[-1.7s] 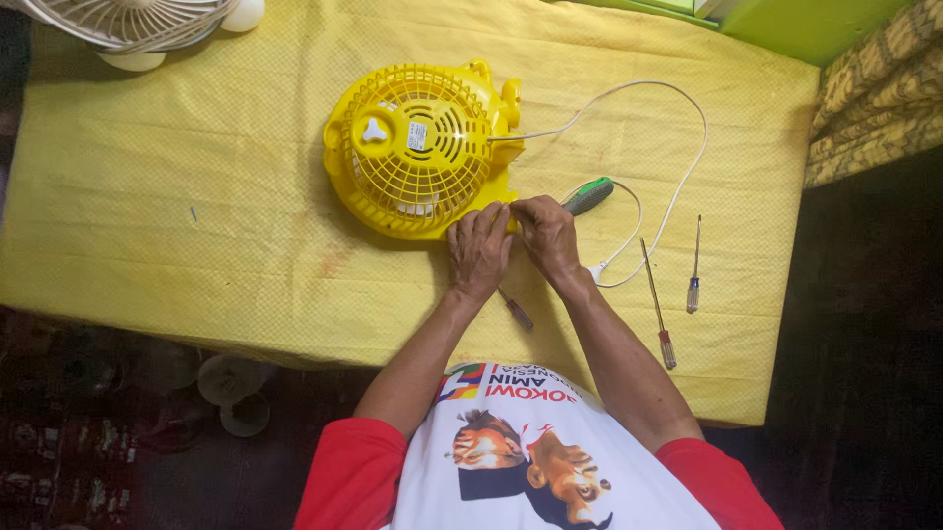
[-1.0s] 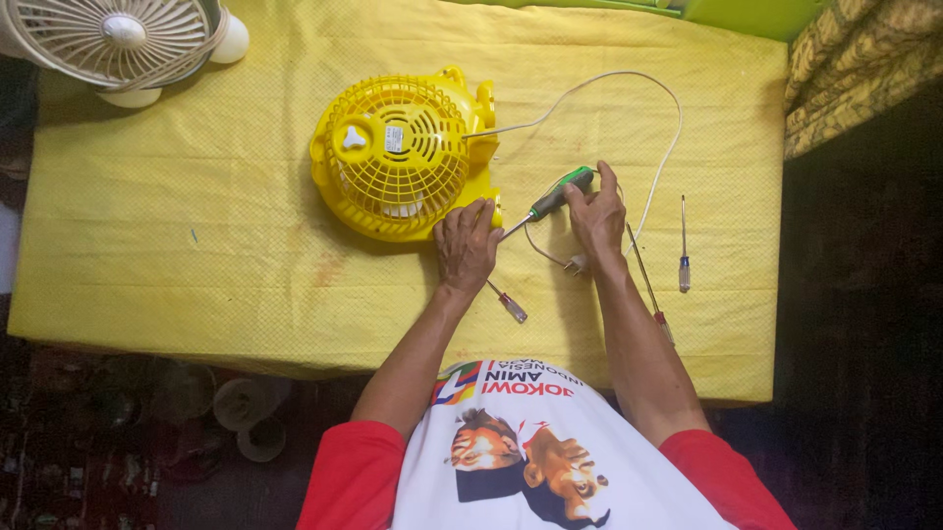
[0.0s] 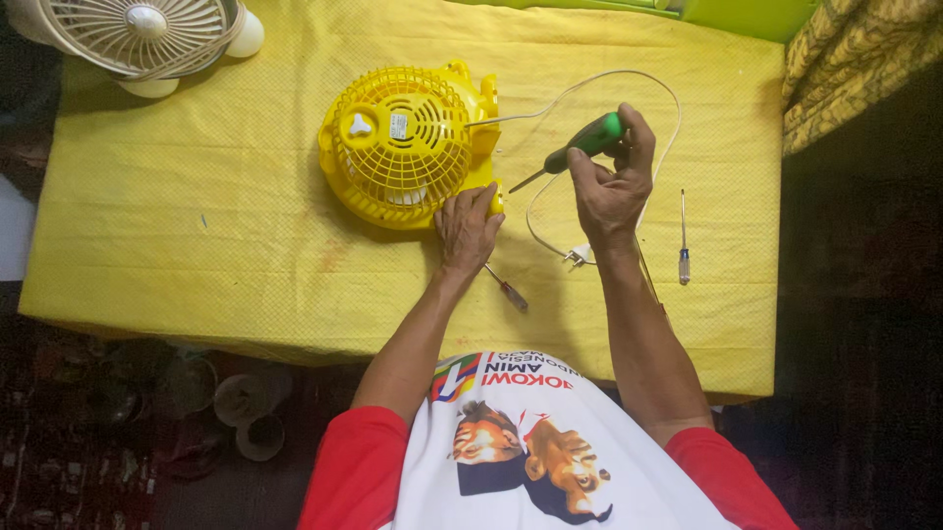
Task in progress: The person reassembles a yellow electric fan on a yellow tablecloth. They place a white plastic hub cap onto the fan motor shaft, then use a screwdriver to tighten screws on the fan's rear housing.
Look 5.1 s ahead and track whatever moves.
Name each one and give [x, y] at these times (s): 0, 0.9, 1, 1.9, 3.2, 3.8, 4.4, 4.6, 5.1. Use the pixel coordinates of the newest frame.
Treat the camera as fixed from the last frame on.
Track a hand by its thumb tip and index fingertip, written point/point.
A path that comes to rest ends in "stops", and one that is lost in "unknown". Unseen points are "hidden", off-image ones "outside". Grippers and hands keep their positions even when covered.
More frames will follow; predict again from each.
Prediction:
green and black handled screwdriver: [564, 158] [527, 169] [528, 169] [533, 163] [554, 156] [557, 161] [555, 160] [547, 162] [533, 161]
right hand: [575, 155]/[622, 109] [524, 170]/[559, 130] [525, 168]/[562, 130] [529, 162]/[571, 125] [559, 160]/[590, 121] [563, 160]/[594, 120] [561, 161]/[597, 118] [551, 165]/[582, 122] [527, 164]/[553, 111]

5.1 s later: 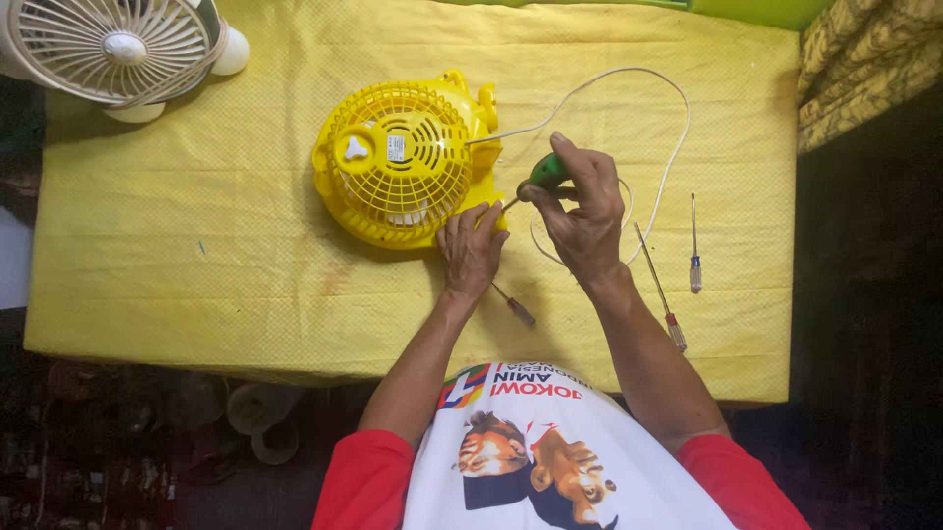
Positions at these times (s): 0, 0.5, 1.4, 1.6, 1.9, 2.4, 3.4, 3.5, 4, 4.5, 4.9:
right hand: [526, 188]/[551, 137] [527, 179]/[537, 128] [528, 180]/[537, 131] [532, 178]/[534, 128] [526, 182]/[541, 125] [526, 176]/[539, 122] [525, 172]/[533, 124] [539, 172]/[551, 118] [539, 176]/[547, 123] [537, 172]/[539, 125] [532, 174]/[533, 136]

